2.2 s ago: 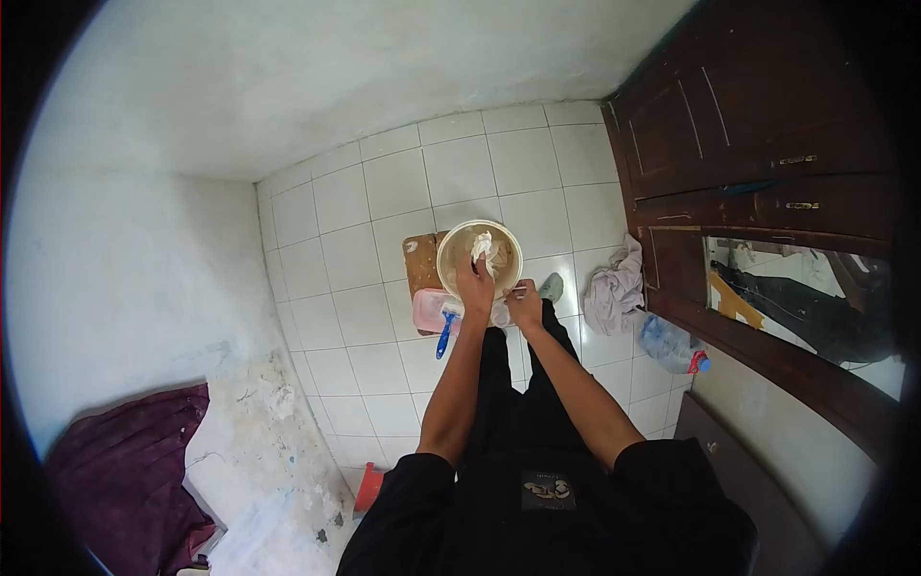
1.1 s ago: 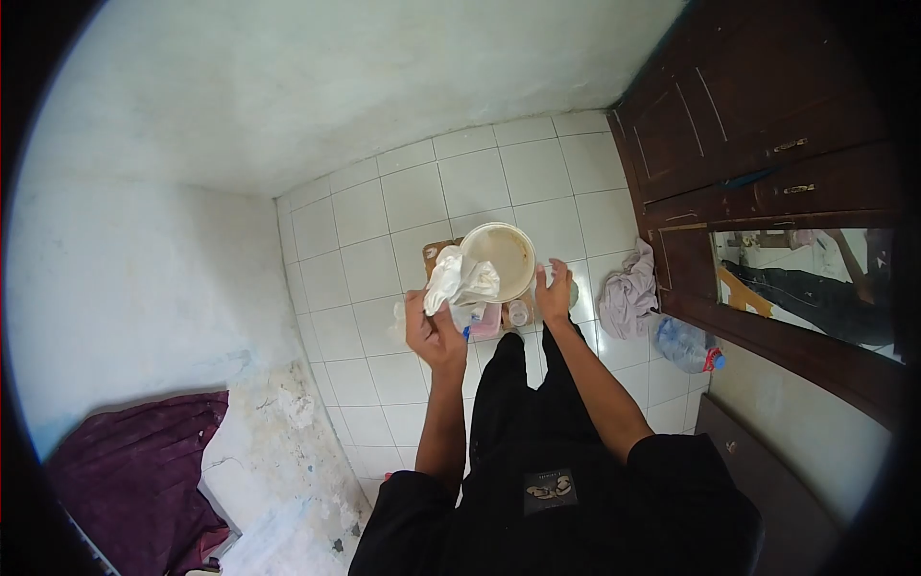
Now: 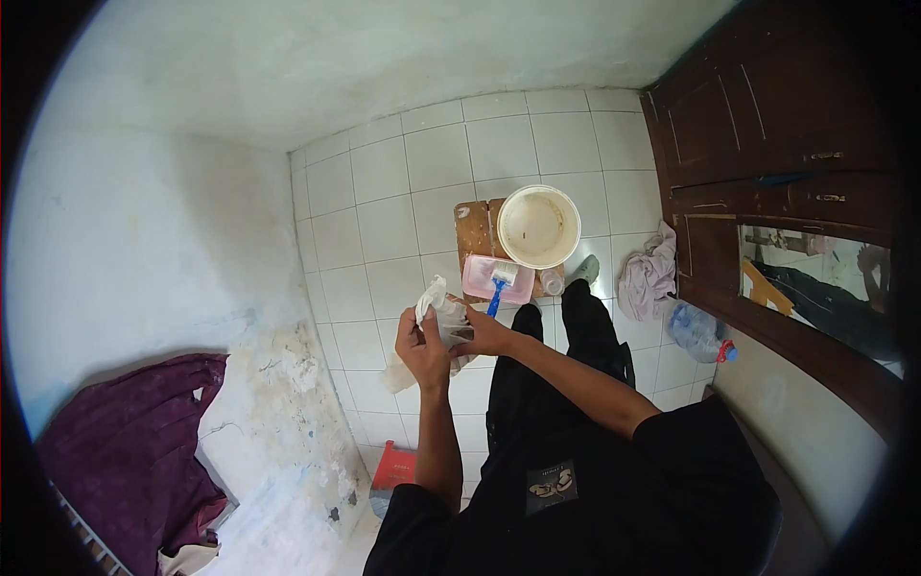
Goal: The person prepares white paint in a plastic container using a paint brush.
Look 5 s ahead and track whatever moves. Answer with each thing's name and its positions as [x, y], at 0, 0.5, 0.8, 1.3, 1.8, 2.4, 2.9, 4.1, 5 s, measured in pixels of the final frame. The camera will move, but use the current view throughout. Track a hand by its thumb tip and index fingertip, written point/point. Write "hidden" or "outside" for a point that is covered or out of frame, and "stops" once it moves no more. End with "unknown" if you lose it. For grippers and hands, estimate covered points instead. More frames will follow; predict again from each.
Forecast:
white plastic bag of paint: [446, 320] [466, 349] [472, 350] [477, 349] [485, 344] stops
left hand: [428, 309]/[433, 306] [457, 294]/[460, 300] [463, 285]/[468, 292] [464, 282]/[464, 285] [468, 283]/[472, 288] [476, 289]/[480, 293] [478, 291]/[481, 300] [483, 296]/[481, 299] [480, 300]/[475, 297]
right hand: [449, 358]/[448, 292] [452, 358]/[455, 336] [461, 343]/[458, 347] [469, 336]/[460, 350] [476, 334]/[470, 341] [475, 338]/[470, 338] [471, 340]/[467, 337] [470, 343]/[466, 341] [467, 350]/[465, 343]

